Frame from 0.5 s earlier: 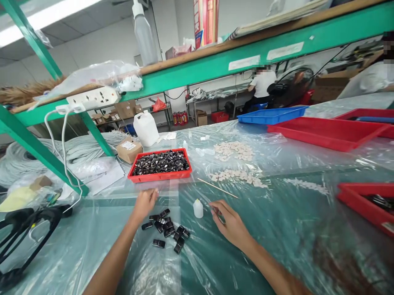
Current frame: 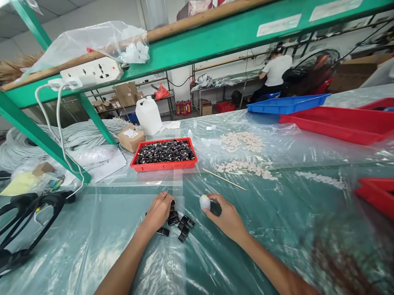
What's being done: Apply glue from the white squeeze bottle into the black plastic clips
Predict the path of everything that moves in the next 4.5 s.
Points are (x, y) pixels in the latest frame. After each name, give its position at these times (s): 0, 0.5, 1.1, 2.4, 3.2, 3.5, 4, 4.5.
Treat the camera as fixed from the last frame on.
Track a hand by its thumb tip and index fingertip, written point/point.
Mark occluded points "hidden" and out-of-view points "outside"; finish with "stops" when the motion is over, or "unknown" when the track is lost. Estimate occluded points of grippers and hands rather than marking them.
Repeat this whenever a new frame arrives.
white squeeze bottle: (205, 202) (207, 205) (218, 208) (233, 232) (236, 234) (236, 234) (236, 236) (238, 240)
black plastic clip: (183, 234) (183, 233) (183, 232) (193, 227) (193, 230) (193, 231) stops
left hand: (173, 201)/(173, 202) (199, 236)/(195, 234) (182, 219)/(186, 213) (188, 223)/(191, 219) (188, 225)/(192, 221) (188, 224)/(191, 220) (185, 222)/(191, 220) (183, 222)/(191, 220)
right hand: (205, 206)/(206, 202) (206, 210)/(208, 205) (218, 209)/(213, 203) (228, 240)/(225, 219) (228, 239)/(228, 224) (228, 239)/(229, 224) (228, 240)/(230, 226) (228, 245)/(230, 232)

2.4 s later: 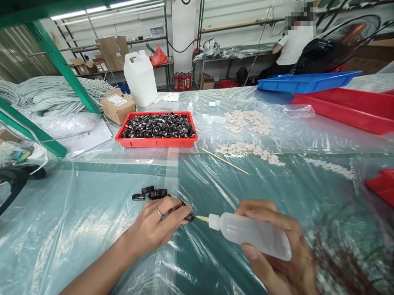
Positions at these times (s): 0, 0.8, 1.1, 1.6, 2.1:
white squeeze bottle: (252, 234) (258, 239) (260, 241) (262, 245) (262, 248)
left hand: (184, 215)/(188, 209) (183, 217)/(189, 211) (184, 216)/(188, 210) (179, 213)/(188, 211) (176, 213)/(187, 211)
right hand: (238, 239)/(241, 217) (239, 240)/(247, 225) (240, 240)/(251, 226) (241, 243)/(254, 231) (239, 248)/(250, 237)

